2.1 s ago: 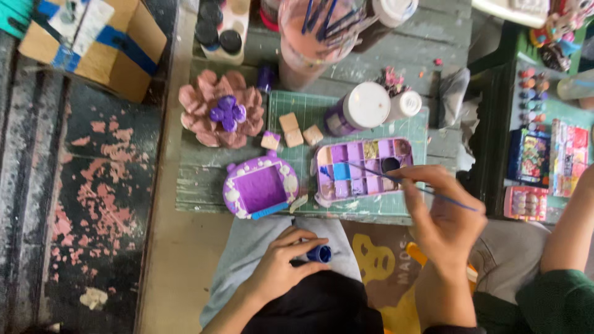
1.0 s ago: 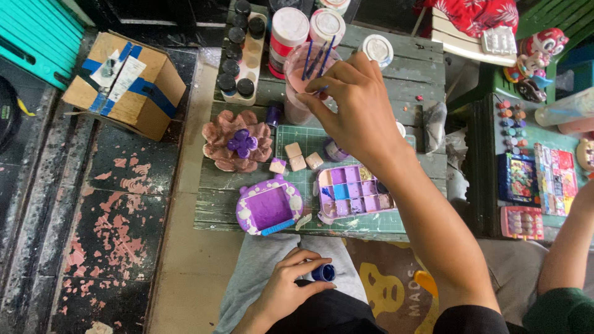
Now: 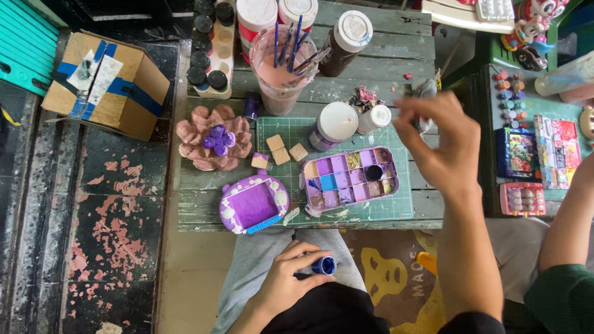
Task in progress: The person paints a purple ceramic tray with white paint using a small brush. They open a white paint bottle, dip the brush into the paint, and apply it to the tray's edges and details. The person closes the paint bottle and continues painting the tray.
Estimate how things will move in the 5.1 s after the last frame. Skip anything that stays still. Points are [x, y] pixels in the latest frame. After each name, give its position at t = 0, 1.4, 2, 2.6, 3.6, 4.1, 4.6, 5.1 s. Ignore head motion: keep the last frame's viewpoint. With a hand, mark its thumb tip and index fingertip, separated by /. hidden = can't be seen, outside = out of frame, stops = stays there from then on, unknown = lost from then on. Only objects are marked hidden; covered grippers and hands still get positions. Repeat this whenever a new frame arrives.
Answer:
small blue paint bottle: [324, 265] [321, 210] [310, 206] [307, 204] [298, 214] [283, 176] [205, 32] [217, 8]
black bottle cap: [373, 173] [336, 194] [320, 190] [315, 190] [305, 207] [289, 166] [205, 15] outside
left hand: [331, 281]/[329, 255] [326, 216]/[322, 193] [314, 210]/[310, 189] [310, 209]/[306, 186] [292, 218]/[294, 195] [281, 180]/[279, 155] [217, 19]/outside outside
right hand: [395, 123]/[397, 106] [340, 216]/[329, 187] [322, 207]/[316, 182] [316, 202]/[322, 185] [301, 218]/[311, 196] [281, 178]/[296, 154] [283, 47]/[291, 27] [251, 2]/outside

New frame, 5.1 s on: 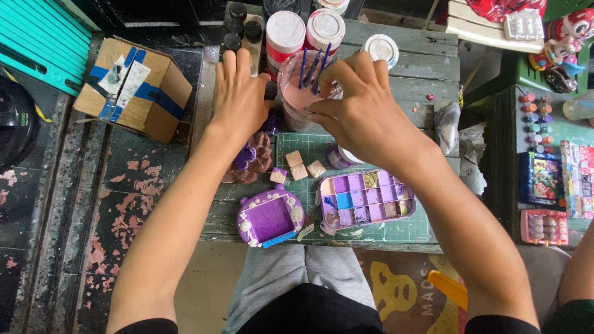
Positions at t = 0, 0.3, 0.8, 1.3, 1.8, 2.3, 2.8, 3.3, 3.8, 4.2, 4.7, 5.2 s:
crumpled paint-stained tissue: hidden hidden [250, 188] [324, 288] [342, 313] [341, 318] [340, 315] [338, 309] [337, 304] [339, 299] [338, 294] [336, 293]
left hand: [279, 97]/[272, 70] [280, 103]/[271, 70] [260, 187]/[262, 169] [330, 300]/[330, 286] [346, 322]/[353, 306] [345, 328]/[352, 313] [343, 324]/[351, 308] [342, 319]/[351, 303] [341, 318]/[349, 295] [342, 314]/[348, 287] [341, 309]/[345, 278] [340, 307]/[343, 278]
right hand: [314, 122]/[311, 110] [330, 83]/[326, 73] [341, 75]/[335, 66] [347, 98]/[341, 89] [339, 103]/[332, 94] [344, 105]/[334, 102] [350, 103]/[338, 99] [346, 103]/[334, 102] [347, 99]/[335, 97] [349, 99]/[338, 100] [356, 103]/[344, 100] [356, 98]/[344, 97]

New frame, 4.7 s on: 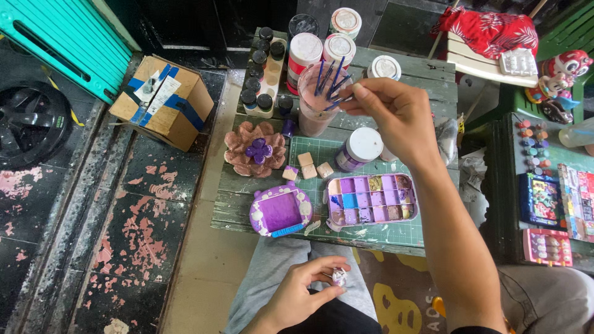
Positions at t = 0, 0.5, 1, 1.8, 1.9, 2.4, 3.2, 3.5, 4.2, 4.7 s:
blue paintbrush with white smears: [342, 101] [342, 98] [339, 91] [360, 115] [362, 120] [367, 131] [355, 168] [348, 219] [352, 233] [385, 241]
crumpled paint-stained tissue: [339, 276] [337, 276] [337, 275] [315, 232] [311, 224] [315, 207] [309, 191] [310, 195] [316, 205] [303, 193]
left hand: [342, 290]/[346, 262] [341, 290]/[345, 261] [340, 289]/[344, 260] [318, 245]/[315, 218] [313, 237]/[308, 206] [317, 218]/[316, 194] [309, 199]/[311, 180] [311, 206]/[311, 184] [324, 215]/[317, 197] [305, 198]/[299, 183]
right hand: [360, 88]/[350, 88] [360, 86]/[350, 87] [356, 86]/[346, 89] [392, 126]/[386, 119] [393, 134]/[391, 125] [385, 154]/[385, 144] [383, 195]/[381, 192] [367, 233]/[365, 229] [360, 241]/[364, 233] [393, 249]/[397, 240]

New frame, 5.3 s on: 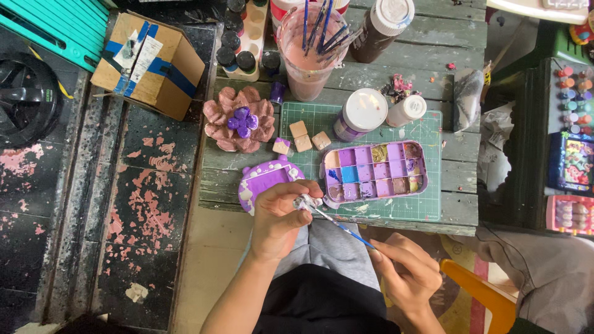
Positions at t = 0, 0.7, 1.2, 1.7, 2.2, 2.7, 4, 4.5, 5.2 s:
blue paintbrush with white smears: [357, 237] [344, 235] [345, 231] [354, 226] [435, 71] [389, 208] [359, 250] [389, 275] [389, 216]
crumpled paint-stained tissue: [306, 202] [302, 207] [299, 202] [295, 195] [319, 216] hidden hidden hidden hidden
small white paint bottle: [407, 110] [407, 110] [407, 110] [407, 110] [404, 111] [354, 234] [348, 267] [346, 288] [340, 265]
white bottle cap: [415, 107] [415, 107] [415, 107] [415, 107] [412, 107] [365, 227] [347, 267] [343, 290] [352, 253]
left hand: [310, 220]/[304, 190] [314, 215]/[306, 198] [308, 208]/[302, 196] [297, 206]/[292, 182] [312, 214]/[321, 206] [368, 255]/[353, 211] [361, 280]/[362, 264] [339, 329]/[350, 310] [349, 299]/[347, 284]
right hand: [372, 247]/[377, 238] [354, 250]/[356, 232] [357, 243]/[360, 235] [375, 240]/[369, 238] [398, 117]/[431, 100] [361, 242]/[386, 223] [348, 241]/[371, 253] [345, 275]/[372, 271] [348, 269]/[378, 246]

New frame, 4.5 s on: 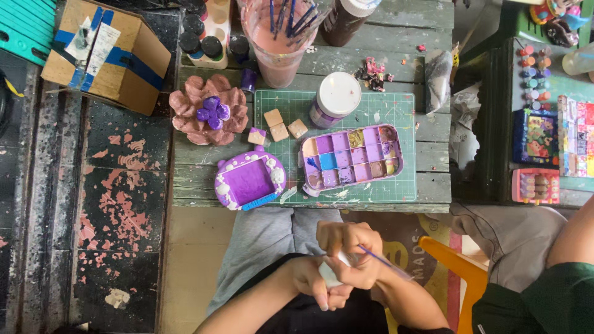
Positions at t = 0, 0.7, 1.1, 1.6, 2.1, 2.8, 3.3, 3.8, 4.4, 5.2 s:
blue paintbrush with white smears: [373, 255] [370, 198] [450, 167] [415, 57] [414, 207] [356, 253] [321, 226] [379, 224] [380, 210] [369, 216]
small white paint bottle: [332, 272] [324, 249] [319, 261] [310, 227] [303, 216] [306, 222] [305, 223] [301, 221] [300, 211] [299, 213]
white bottle cap: [329, 274] [337, 237] [382, 222] [364, 94] stops
left hand: [328, 312]/[337, 292] [336, 282]/[333, 268] [312, 298]/[318, 289] [329, 246]/[322, 213] [323, 232]/[313, 200] [322, 236]/[312, 205] [318, 235]/[312, 205] [318, 235]/[305, 204] [317, 229]/[306, 198] [316, 230]/[306, 198]
right hand: [331, 259]/[357, 253] [333, 253]/[361, 228] [393, 241]/[407, 207] [394, 77]/[400, 89] [447, 218]/[446, 208] [367, 287]/[380, 259] [322, 257]/[335, 235] [404, 214]/[401, 221] [422, 197]/[409, 202] [389, 216]/[389, 217]

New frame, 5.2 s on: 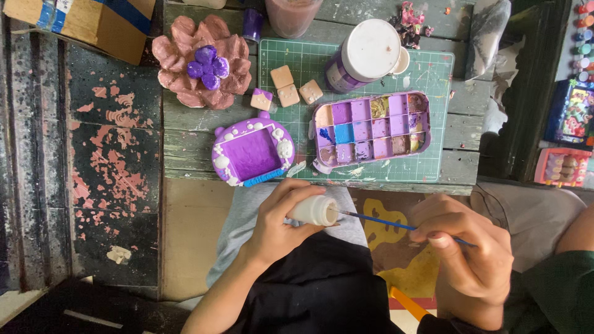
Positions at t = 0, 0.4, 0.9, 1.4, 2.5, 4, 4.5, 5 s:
blue paintbrush with white smears: [401, 225] [408, 229] [403, 208] [413, 201] [370, 146] [360, 145] [359, 141] [358, 139]
small white paint bottle: [314, 211] [314, 209] [313, 210] [314, 205] [320, 211] [326, 221] stops
left hand: [330, 225]/[322, 190] [327, 222]/[321, 189] [326, 225]/[321, 190] [329, 220]/[319, 186] [335, 229]/[328, 193] [342, 241]/[335, 206] stops
right hand: [429, 229]/[426, 229] [452, 235]/[445, 232] [442, 198]/[431, 205] [469, 193]/[447, 199] [402, 146]/[393, 148] [379, 144]/[378, 146] [373, 145]/[378, 144] [369, 142]/[374, 142]

